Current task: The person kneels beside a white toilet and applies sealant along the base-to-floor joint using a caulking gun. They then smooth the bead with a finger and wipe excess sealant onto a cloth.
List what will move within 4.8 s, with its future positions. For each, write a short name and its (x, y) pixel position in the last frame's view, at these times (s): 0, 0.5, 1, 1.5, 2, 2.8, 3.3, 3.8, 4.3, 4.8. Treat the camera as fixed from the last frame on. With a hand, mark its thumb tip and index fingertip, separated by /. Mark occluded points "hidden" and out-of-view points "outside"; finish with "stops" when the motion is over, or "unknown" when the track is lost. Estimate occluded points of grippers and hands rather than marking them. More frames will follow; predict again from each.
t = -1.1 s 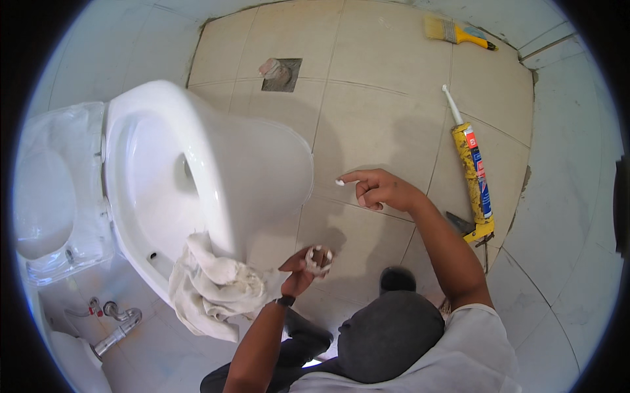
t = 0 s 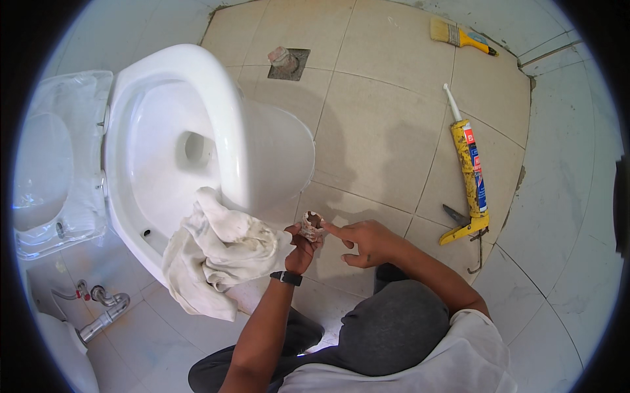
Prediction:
small crumpled sealant-stained wad: (312, 226) (309, 229) (312, 261) (319, 274) (317, 272) (323, 276) (319, 271) (317, 271) (314, 272) (315, 267)
left hand: (295, 223)/(312, 216) (298, 230)/(314, 223) (296, 256)/(318, 252) (301, 268)/(324, 265) (298, 267)/(323, 263) (305, 270)/(327, 266) (302, 266)/(326, 263) (300, 266)/(324, 262) (300, 268)/(320, 265) (298, 264)/(320, 260)
right hand: (348, 260)/(324, 220) (360, 262)/(342, 247) (318, 132)/(304, 122) (298, 112)/(285, 108) (290, 113)/(272, 110) (289, 114)/(265, 113) (309, 125)/(283, 118) (323, 137)/(295, 124) (332, 157)/(308, 135) (328, 189)/(313, 154)

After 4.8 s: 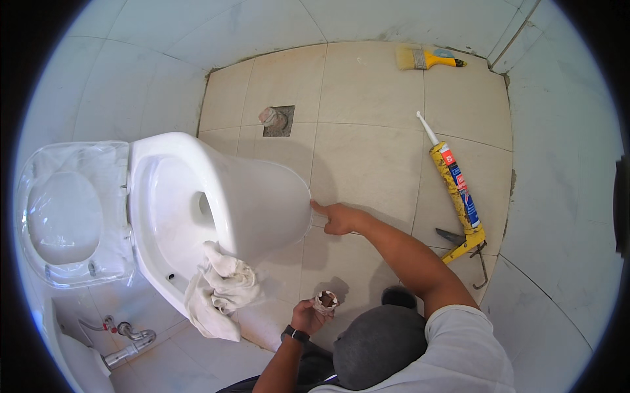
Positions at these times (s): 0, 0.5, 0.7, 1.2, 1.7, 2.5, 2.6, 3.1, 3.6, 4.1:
small crumpled sealant-stained wad: (326, 302) (310, 292) (311, 275) (309, 275) (313, 276) (311, 273) (305, 273) (310, 275) (302, 279) (301, 295)
left hand: (309, 300)/(330, 295) (294, 294)/(314, 283) (295, 278)/(309, 265) (301, 275)/(307, 261) (308, 277)/(311, 267) (306, 277)/(307, 264) (300, 277)/(301, 264) (304, 279)/(307, 268) (294, 282)/(299, 277) (293, 299)/(297, 295)
right hand: (329, 230)/(314, 199) (348, 261)/(325, 244) (350, 283)/(324, 258) (337, 308)/(317, 271) (348, 294)/(327, 283) (345, 297)/(328, 284) (346, 304)/(330, 287) (348, 298)/(323, 272) (350, 289)/(331, 267) (321, 212)/(313, 180)

